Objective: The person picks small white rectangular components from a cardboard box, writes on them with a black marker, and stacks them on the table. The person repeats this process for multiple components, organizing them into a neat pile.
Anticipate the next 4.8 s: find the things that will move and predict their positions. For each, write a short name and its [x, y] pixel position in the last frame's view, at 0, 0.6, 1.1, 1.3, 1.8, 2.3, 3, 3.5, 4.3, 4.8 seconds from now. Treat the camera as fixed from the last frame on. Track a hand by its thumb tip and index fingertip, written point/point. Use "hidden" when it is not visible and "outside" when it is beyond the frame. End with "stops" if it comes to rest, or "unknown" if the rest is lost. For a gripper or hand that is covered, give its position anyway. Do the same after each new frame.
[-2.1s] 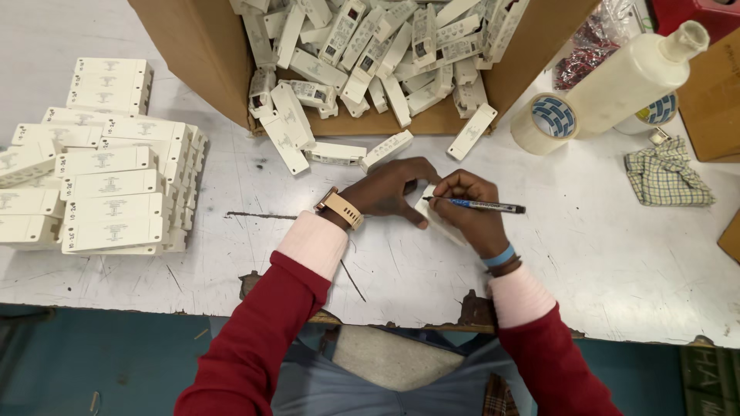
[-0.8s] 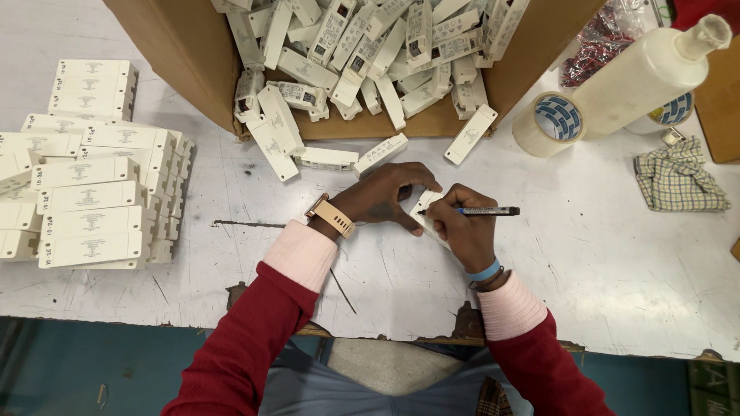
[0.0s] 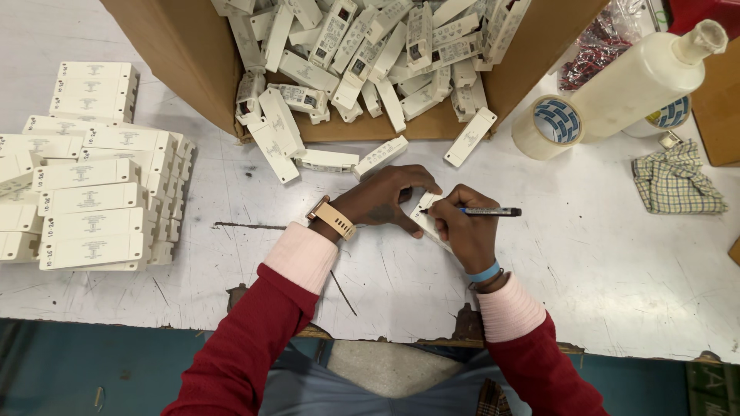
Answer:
black marker pen: [474, 211] [478, 212] [484, 205] [487, 206] [485, 209] [486, 209] [487, 208] [490, 209] [517, 223] [507, 203]
pair of white rectangular components: [437, 222] [438, 223] [439, 226] [442, 230] [443, 229] [444, 229] [445, 229] [445, 230] [450, 246] [166, 249]
left hand: [416, 238]/[438, 195] [416, 239]/[437, 196] [419, 246]/[439, 198] [416, 248]/[437, 201] [418, 246]/[437, 201] [416, 246]/[435, 202] [418, 247]/[437, 202] [418, 247]/[437, 201] [424, 259]/[440, 216] [200, 268]/[124, 230]
right hand: [437, 205]/[442, 217] [441, 204]/[445, 217] [444, 200]/[447, 207] [450, 200]/[453, 211] [448, 204]/[453, 215] [448, 203]/[454, 213] [449, 199]/[456, 211] [454, 197]/[460, 211] [493, 192]/[499, 191] [494, 168]/[482, 173]

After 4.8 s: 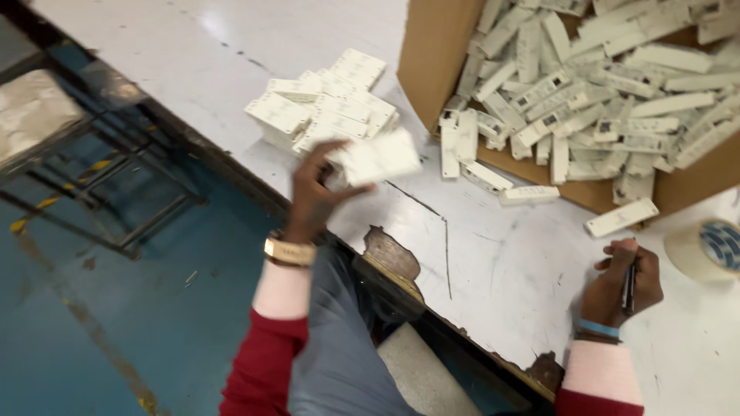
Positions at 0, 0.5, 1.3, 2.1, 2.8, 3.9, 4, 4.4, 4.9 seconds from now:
black marker pen: [629, 283] [625, 285] [599, 272] [573, 268] [561, 268] [567, 267] [570, 268] [597, 263] [594, 272]
pair of white rectangular components: [379, 159] [330, 123] [321, 122] stops
white rectangular component: [450, 148] [450, 148] [501, 181] [510, 258] [526, 246] [545, 255] [548, 255] [550, 257] [542, 256]
white rectangular component: [467, 136] [467, 136] [502, 217] [531, 268] [540, 267] [562, 248] [565, 249] [567, 251] [558, 250]
white rectangular component: [487, 178] [487, 178] [487, 178] [487, 178] [501, 250] [534, 259] [537, 260] [538, 262] [530, 263]
left hand: [376, 190]/[354, 143] [322, 148]/[321, 91] [488, 186]/[514, 194] [524, 243]/[527, 223] [514, 284]/[505, 252] [509, 265]/[543, 207] [512, 268]/[563, 203] [511, 273]/[559, 221] [508, 271]/[557, 223]
right hand: [630, 244]/[614, 247] [619, 244]/[607, 249] [585, 236]/[582, 241] [534, 250]/[554, 234] [528, 249]/[552, 234] [523, 269]/[559, 236] [523, 270]/[561, 237] [567, 245]/[591, 228] [583, 240]/[568, 232]

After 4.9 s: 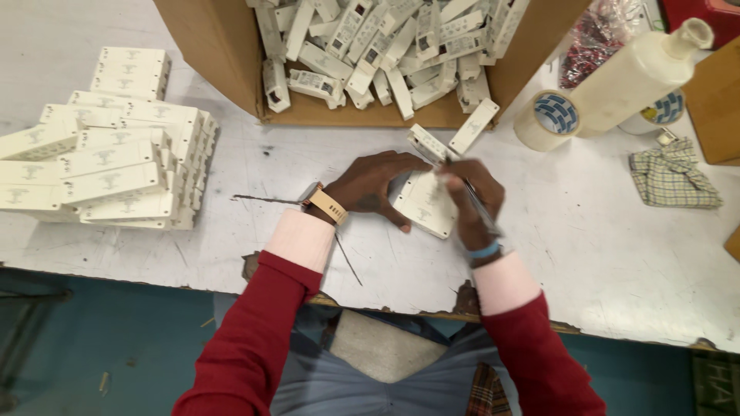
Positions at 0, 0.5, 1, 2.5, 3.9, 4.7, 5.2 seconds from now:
black marker pen: [474, 201] [453, 202] [448, 205] [448, 203] [460, 193] [457, 192] [455, 190]
left hand: [407, 230]/[428, 164] [393, 234]/[424, 163] stops
right hand: [452, 177]/[440, 170] [416, 198]/[416, 196] [417, 202]/[418, 208] [414, 197]/[419, 207] [425, 185]/[428, 195] stops

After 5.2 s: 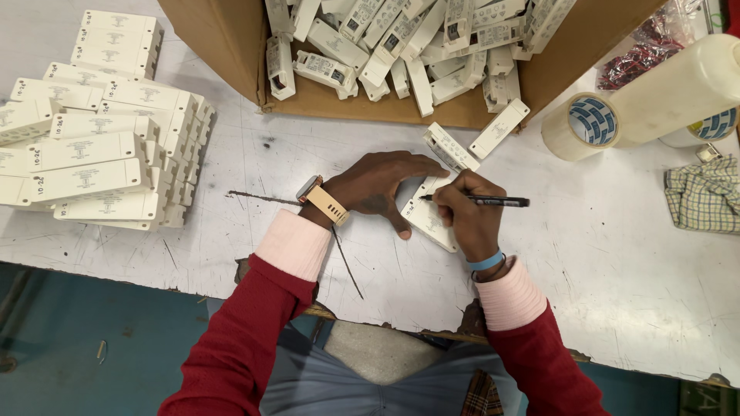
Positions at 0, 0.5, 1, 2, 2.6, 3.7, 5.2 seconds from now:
black marker pen: [476, 200] [478, 199] [480, 198] [496, 177] [486, 180] [498, 177] [513, 185]
white rectangular component: [439, 211] [440, 212] [440, 212] [434, 209] [398, 167] [433, 233] [433, 233]
white rectangular component: [451, 198] [451, 198] [451, 198] [448, 195] [409, 150] [450, 218] [450, 218]
white rectangular component: [429, 226] [429, 227] [429, 227] [425, 224] [391, 184] [421, 250] [421, 250]
white rectangular component: [451, 150] [451, 150] [451, 150] [460, 147] [460, 152] [452, 171] [457, 191]
white rectangular component: [499, 128] [499, 128] [499, 128] [499, 128] [499, 128] [498, 133] [468, 176]
left hand: [401, 241]/[442, 171] [403, 240]/[442, 171] [401, 241]/[442, 171] [395, 235]/[441, 168] [368, 203]/[396, 128] [429, 178]/[441, 148] [431, 194]/[457, 145]
right hand: [443, 190]/[446, 202] [445, 188]/[447, 200] [448, 186]/[449, 197] [469, 167]/[486, 145] [464, 172]/[479, 158] [492, 150]/[495, 137] [474, 180]/[478, 168]

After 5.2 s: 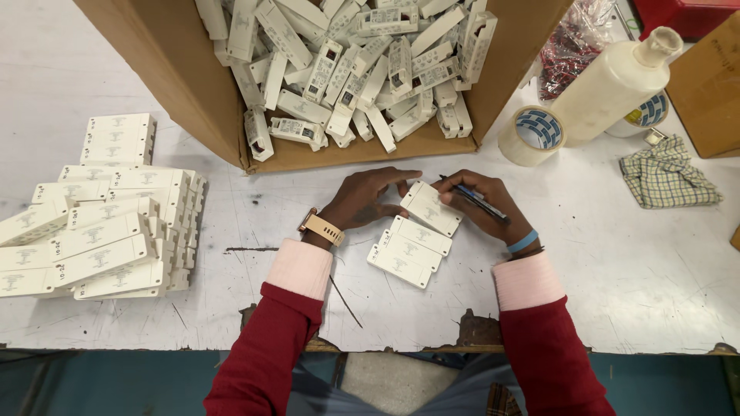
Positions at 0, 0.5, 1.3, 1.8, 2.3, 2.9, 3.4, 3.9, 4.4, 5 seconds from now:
black marker pen: [475, 200] [463, 203] [454, 204] [451, 205] [461, 201] [449, 198] [445, 201] [446, 199] stops
right hand: [440, 202]/[442, 191] [427, 224]/[437, 190] [420, 216]/[431, 186] [418, 206]/[429, 182] [433, 201]/[430, 195] [418, 202]/[422, 210] stops

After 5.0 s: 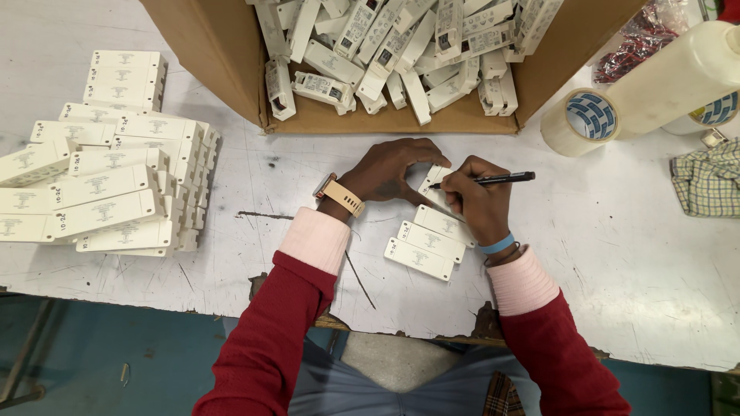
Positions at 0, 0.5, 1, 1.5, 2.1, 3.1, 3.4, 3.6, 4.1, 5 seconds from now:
black marker pen: [484, 180] [485, 180] [483, 179] [492, 172] [489, 168] [492, 169] [491, 170] [493, 168] [485, 262] [554, 205]
white rectangular component: [445, 226] [445, 226] [445, 226] [445, 226] [445, 226] [445, 226] [445, 226] [445, 226] [440, 229] [480, 178]
white rectangular component: [444, 199] [445, 199] [444, 199] [446, 201] [446, 200] [445, 201] [446, 201] [446, 201] [446, 182] [435, 221]
white rectangular component: [454, 184] [455, 184] [455, 184] [456, 186] [457, 185] [456, 186] [456, 186] [457, 186] [455, 165] [456, 207]
left hand: [421, 210]/[446, 164] [424, 209]/[447, 164] [423, 211]/[447, 166] [426, 212]/[446, 166] [425, 213]/[444, 169] [426, 213]/[445, 167] [428, 212]/[446, 164] [428, 212]/[445, 165] [428, 197]/[437, 141] [419, 210]/[445, 160]
right hand: [448, 177]/[452, 188] [451, 175]/[455, 186] [451, 175]/[455, 188] [456, 167]/[461, 179] [456, 166]/[461, 179] [459, 162]/[462, 177] [458, 161]/[461, 174] [460, 161]/[463, 175] [446, 255]/[455, 239] [501, 191]/[513, 188]

